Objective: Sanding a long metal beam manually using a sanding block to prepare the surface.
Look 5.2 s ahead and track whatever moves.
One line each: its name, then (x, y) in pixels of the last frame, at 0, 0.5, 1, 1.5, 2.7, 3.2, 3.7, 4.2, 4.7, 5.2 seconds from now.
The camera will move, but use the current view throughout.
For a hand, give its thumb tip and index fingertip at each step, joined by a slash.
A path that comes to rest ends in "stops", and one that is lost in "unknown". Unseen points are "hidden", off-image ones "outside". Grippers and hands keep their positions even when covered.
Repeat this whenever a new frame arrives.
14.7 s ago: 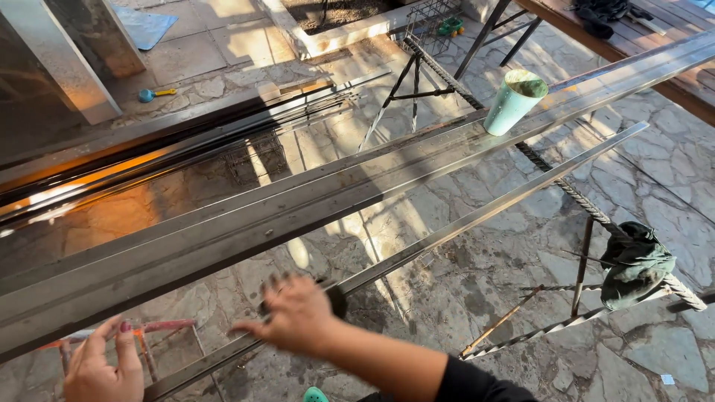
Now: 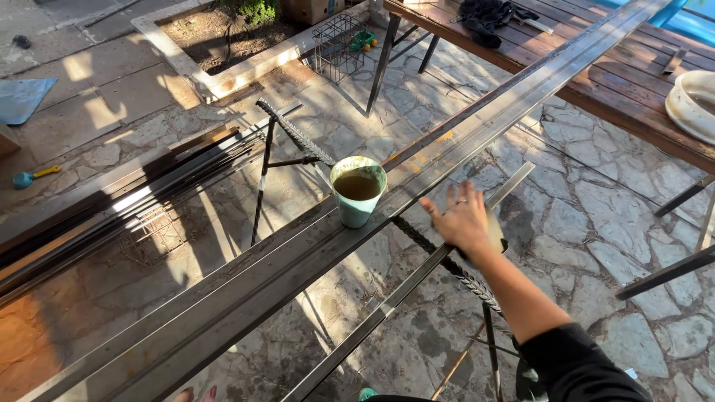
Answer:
black sandpaper sheet: (478, 234) (440, 260) (393, 291) (459, 238) (396, 294) (314, 368) outside outside outside outside
right hand: (416, 199)/(450, 186) (381, 226)/(399, 260) (371, 257)/(371, 250) (438, 195)/(480, 181) (342, 268)/(374, 248) (275, 378)/(290, 373) outside outside outside (285, 392)/(303, 357)

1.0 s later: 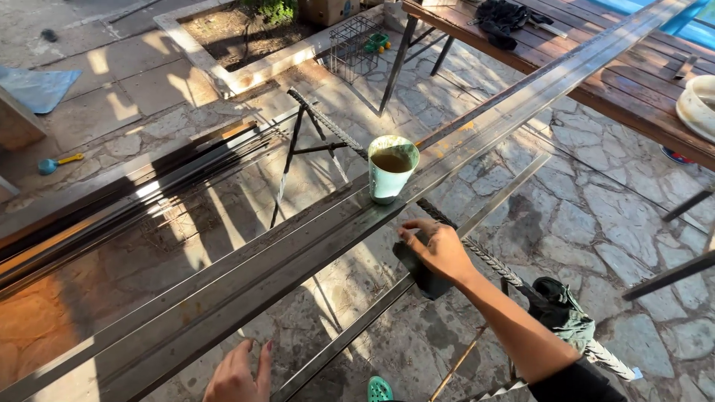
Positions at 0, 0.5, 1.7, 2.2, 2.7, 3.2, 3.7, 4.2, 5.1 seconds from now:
black sandpaper sheet: (422, 266) (484, 220) (426, 268) (346, 335) outside outside outside outside outside
left hand: (272, 348)/(252, 343) (268, 356)/(248, 347) (246, 369)/(230, 356) outside outside outside outside outside/(260, 389) (300, 364)/(283, 349)
right hand: (403, 233)/(401, 229) (466, 178)/(504, 168) (377, 241)/(403, 227) (311, 343)/(324, 339) outside/(223, 388) outside outside/(251, 401) (334, 341)/(347, 314) (425, 276)/(424, 247)

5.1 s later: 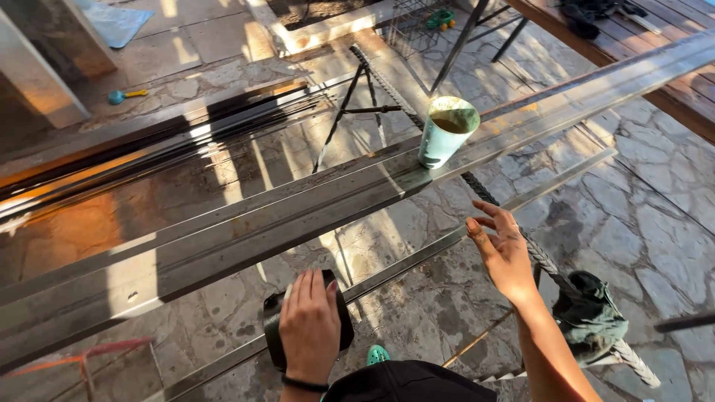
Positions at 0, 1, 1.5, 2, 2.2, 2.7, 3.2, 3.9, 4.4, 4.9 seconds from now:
black sandpaper sheet: (307, 320) (305, 326) (270, 346) (197, 378) (321, 318) (264, 352) outside (211, 375) outside (208, 366)
left hand: (335, 288)/(321, 273) (355, 272)/(325, 283) (309, 277)/(284, 304) (254, 357)/(182, 351) (384, 338)/(324, 294) (342, 353)/(265, 329) outside/(127, 383) (300, 386)/(237, 334) outside/(105, 391) (290, 368)/(229, 323)
right hand: (471, 226)/(472, 202) (390, 220)/(408, 212) (393, 219)/(409, 209) (395, 218)/(409, 205) (391, 216)/(406, 204) (394, 213)/(410, 204) (402, 202)/(419, 196) (409, 193)/(426, 187) (410, 188)/(429, 186) (410, 192)/(430, 191)

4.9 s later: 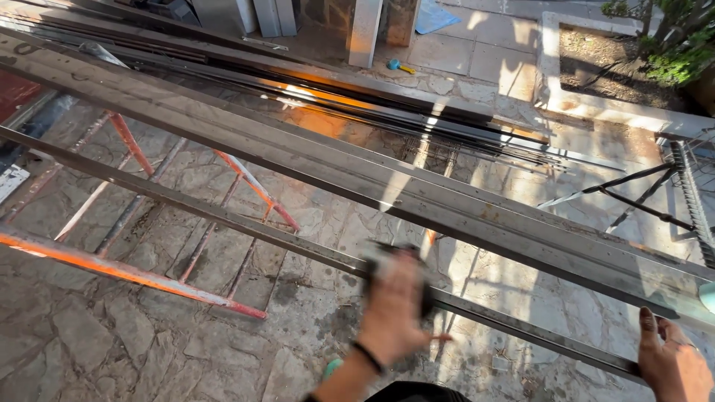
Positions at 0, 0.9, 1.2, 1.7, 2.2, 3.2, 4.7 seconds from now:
black sandpaper sheet: (397, 281) (466, 316) (395, 273) (429, 297) (376, 267) (244, 223) (325, 256)
left hand: (448, 338)/(430, 269) (507, 396)/(488, 301) (443, 324)/(411, 245) (478, 362)/(446, 275) (440, 318)/(414, 272) (300, 228)/(252, 197) (380, 297)/(330, 239)
right hand: (642, 308)/(657, 326) (637, 305)/(654, 326) (644, 304)/(656, 323) (639, 302)/(647, 316) (640, 305)/(655, 321) (644, 305)/(660, 320) (649, 313)/(649, 322)

